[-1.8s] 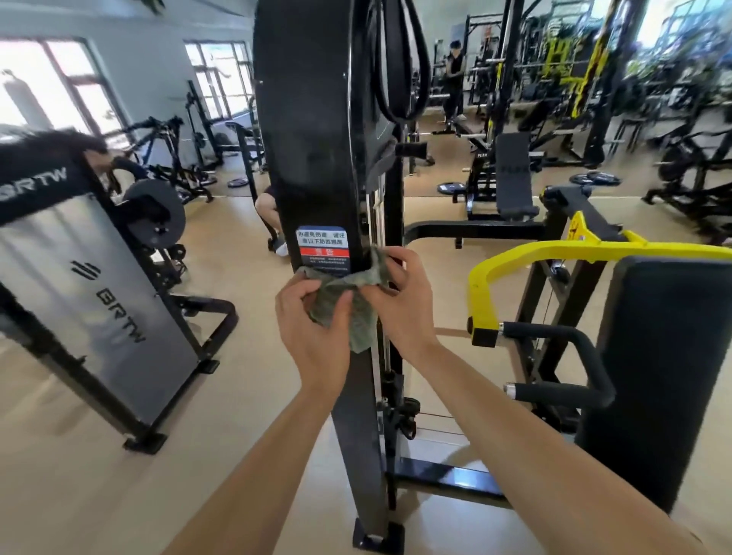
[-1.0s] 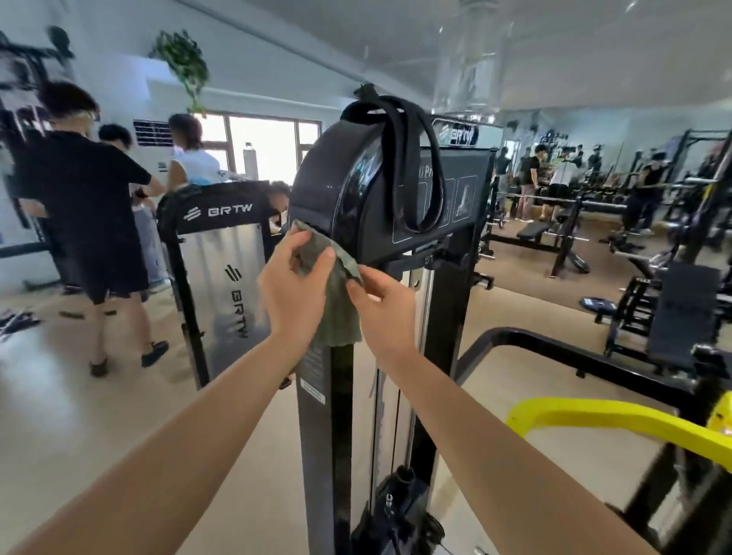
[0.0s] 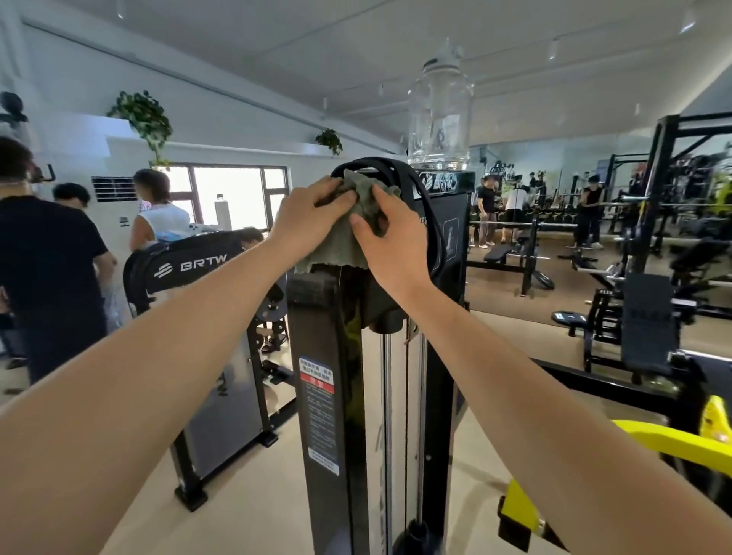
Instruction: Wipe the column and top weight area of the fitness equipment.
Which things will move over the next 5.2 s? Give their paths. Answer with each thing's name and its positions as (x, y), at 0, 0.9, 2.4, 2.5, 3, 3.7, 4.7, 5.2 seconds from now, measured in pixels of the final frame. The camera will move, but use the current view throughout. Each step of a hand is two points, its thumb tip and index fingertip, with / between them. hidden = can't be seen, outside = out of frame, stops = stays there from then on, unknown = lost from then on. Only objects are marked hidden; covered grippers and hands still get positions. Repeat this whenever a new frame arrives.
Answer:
grey-green cleaning cloth: (348, 223) (342, 456) outside outside outside outside outside outside
left hand: (354, 191)/(347, 179) (337, 441)/(316, 425) outside outside outside outside outside outside
right hand: (350, 215)/(373, 187) (360, 451)/(366, 430) outside outside outside outside outside outside

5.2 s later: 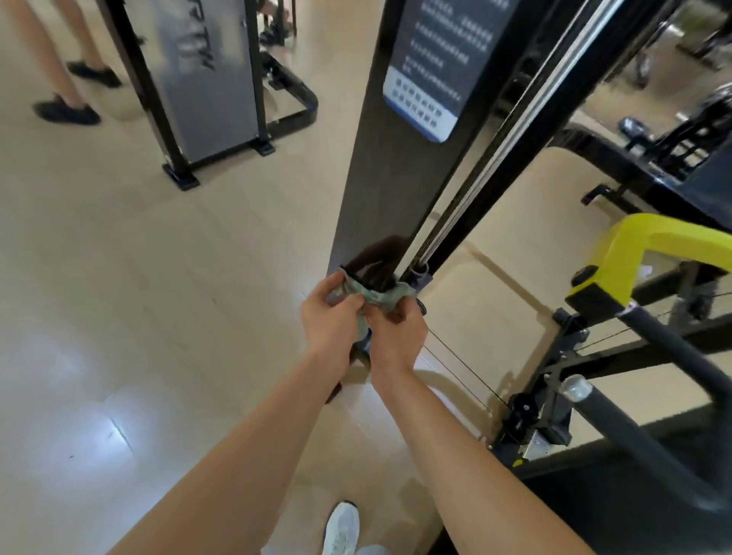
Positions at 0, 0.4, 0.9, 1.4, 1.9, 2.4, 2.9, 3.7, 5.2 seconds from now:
grey-green cleaning cloth: (373, 299) (384, 253) (375, 191) (367, 201) (359, 179) (367, 80) outside outside hidden
left hand: (357, 301)/(343, 275) (360, 240)/(347, 207) (352, 147)/(352, 143) (345, 166)/(363, 160) (350, 164)/(372, 153) (388, 58)/(401, 40) outside outside unknown
right hand: (368, 305)/(382, 290) (388, 263)/(419, 251) (400, 196)/(450, 189) (379, 202)/(422, 204) (361, 190)/(379, 168) (368, 83)/(385, 87) outside unknown

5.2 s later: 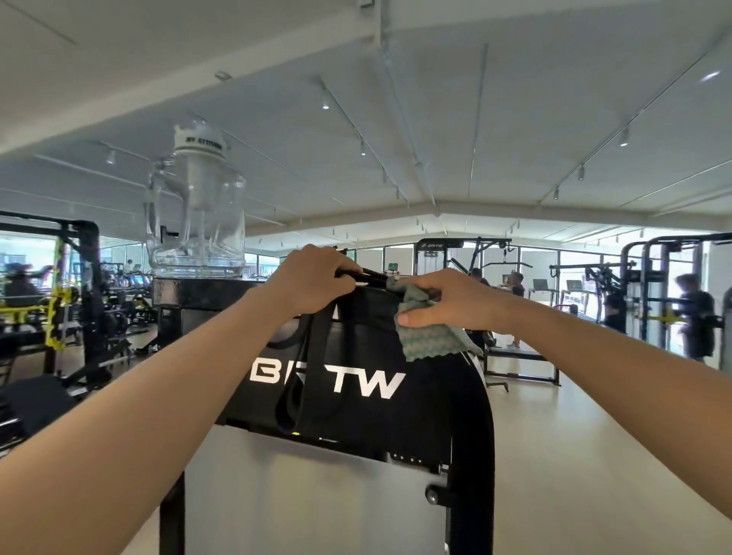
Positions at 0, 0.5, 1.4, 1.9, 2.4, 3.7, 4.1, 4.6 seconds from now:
grey-green cleaning cloth: (426, 324) (365, 310) (479, 385) (339, 261) (267, 285) (311, 314) (262, 304) (291, 308)
black resistance band: (311, 334) (316, 306) (363, 345) (368, 362) stops
left hand: (349, 274)/(364, 269) (305, 257)/(317, 260) (387, 271)/(381, 256) (314, 256)/(301, 188) (253, 256)/(249, 246) (317, 301)/(337, 271) (259, 300)/(270, 270) (278, 327)/(285, 294)
right hand: (399, 319)/(389, 294) (340, 312)/(336, 291) (467, 378)/(471, 380) (313, 237)/(314, 238) (301, 276)/(294, 263) (335, 315)/(351, 281) (324, 291)/(335, 281) (329, 287)/(339, 279)

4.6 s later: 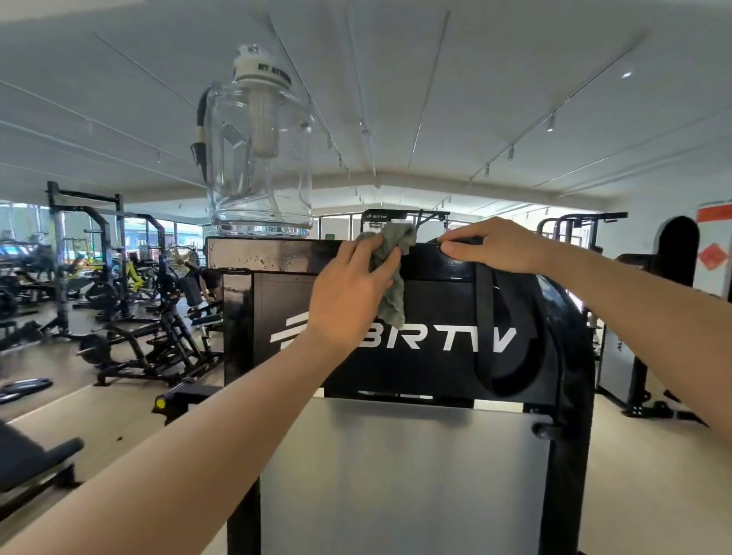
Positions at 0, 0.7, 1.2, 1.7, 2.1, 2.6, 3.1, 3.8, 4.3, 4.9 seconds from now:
grey-green cleaning cloth: (391, 269) (396, 411) outside outside outside outside outside outside outside outside
left hand: (374, 288)/(385, 254) (402, 397)/(386, 391) outside outside/(533, 553) outside outside outside outside outside outside
right hand: (443, 245)/(437, 239) (484, 384)/(489, 356) outside/(469, 554) outside/(608, 544) outside/(571, 540) outside outside outside outside outside

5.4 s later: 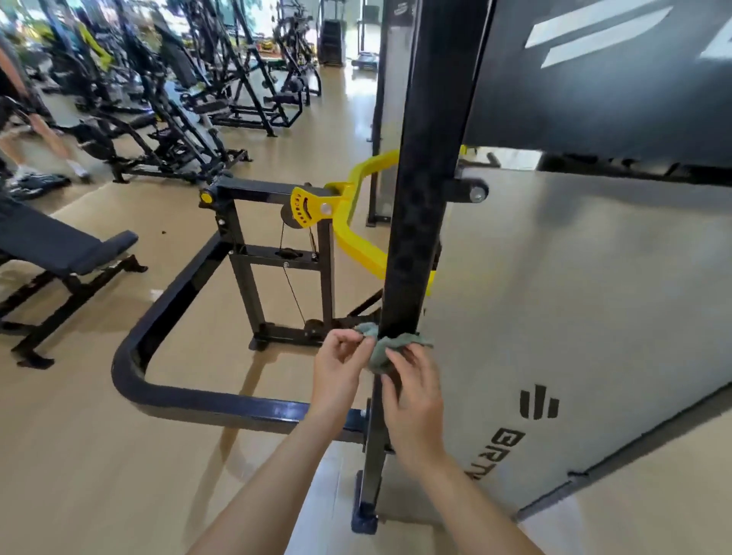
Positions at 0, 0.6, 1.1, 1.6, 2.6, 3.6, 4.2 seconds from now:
grey-green cleaning cloth: (387, 344) (396, 304) (399, 249) (397, 279) (424, 96) outside outside
left hand: (368, 343)/(363, 340) (378, 318)/(376, 283) (377, 251)/(375, 234) (380, 283)/(378, 268) (400, 112)/(397, 89) outside unknown
right hand: (388, 374)/(394, 349) (402, 323)/(423, 297) (412, 266)/(435, 236) (409, 292)/(423, 263) (456, 94)/(467, 30) outside outside

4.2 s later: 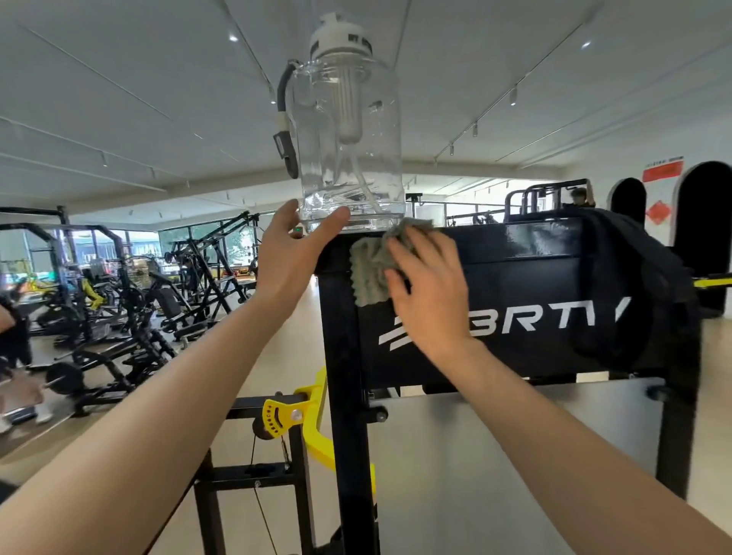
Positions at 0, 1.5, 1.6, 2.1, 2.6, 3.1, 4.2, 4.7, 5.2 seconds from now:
grey-green cleaning cloth: (377, 264) (321, 285) (314, 288) (424, 234) (435, 228) (468, 234) (334, 396) (340, 466) outside
left hand: (345, 208)/(311, 201) (328, 213)/(306, 207) (328, 212)/(304, 207) (360, 248)/(305, 219) (365, 264)/(305, 241) (364, 279)/(294, 252) (300, 422)/(306, 404) (335, 478)/(334, 452) (347, 552)/(351, 541)
right hand: (393, 267)/(399, 239) (331, 291)/(324, 265) (325, 283)/(315, 261) (429, 221)/(431, 221) (442, 217)/(446, 223) (472, 232)/(469, 232) (353, 414)/(350, 379) (361, 486)/(359, 456) outside/(374, 554)

